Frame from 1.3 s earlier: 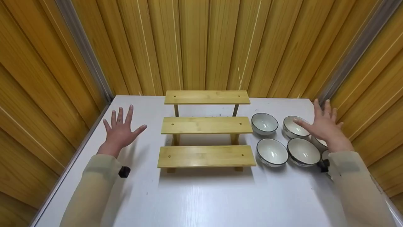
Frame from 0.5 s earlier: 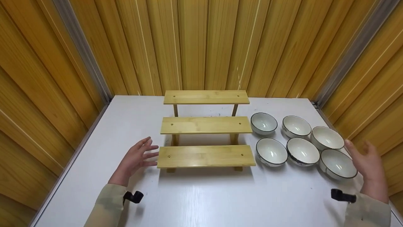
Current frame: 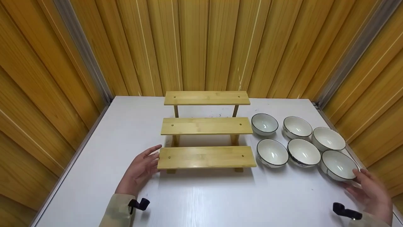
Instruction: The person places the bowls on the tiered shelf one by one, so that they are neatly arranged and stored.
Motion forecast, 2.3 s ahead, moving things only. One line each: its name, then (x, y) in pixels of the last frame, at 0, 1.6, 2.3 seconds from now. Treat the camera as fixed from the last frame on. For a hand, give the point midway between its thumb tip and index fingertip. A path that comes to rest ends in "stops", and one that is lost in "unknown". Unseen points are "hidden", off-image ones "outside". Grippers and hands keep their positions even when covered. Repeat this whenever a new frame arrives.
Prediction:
white bowl with dark rim: (339, 166) hidden (278, 115)

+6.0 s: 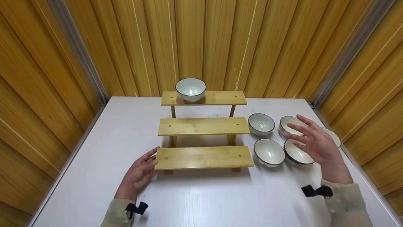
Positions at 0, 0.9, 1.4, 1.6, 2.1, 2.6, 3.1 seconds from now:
white bowl with dark blue pattern: (299, 153) (299, 153) (300, 152) (300, 152) (303, 151) (303, 137) (282, 119)

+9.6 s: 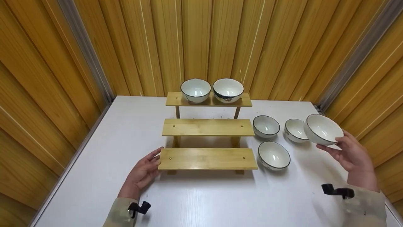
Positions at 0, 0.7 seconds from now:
white bowl with thin rim: (319, 132) (277, 123)

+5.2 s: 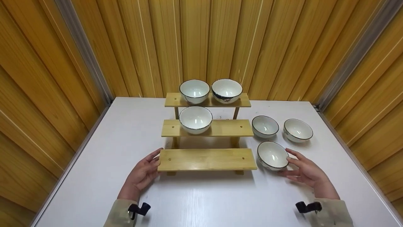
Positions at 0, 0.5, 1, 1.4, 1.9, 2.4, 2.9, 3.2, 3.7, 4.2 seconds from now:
white bowl with dark rim: (273, 156) (273, 156) (276, 146) (271, 133) (260, 121) (239, 118) (230, 118) stops
right hand: (288, 155) (286, 157) (290, 147) (284, 133) (273, 121) (253, 117) (245, 117) (244, 117) (246, 117) (263, 118)

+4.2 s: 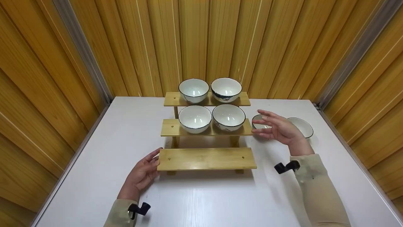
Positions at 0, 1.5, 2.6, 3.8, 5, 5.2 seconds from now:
white bowl with dark rim: (300, 128) (298, 129) (302, 131) (253, 149) (197, 153) (197, 152)
right hand: (263, 117) (311, 134) (314, 134) (265, 146) (212, 148) (212, 148)

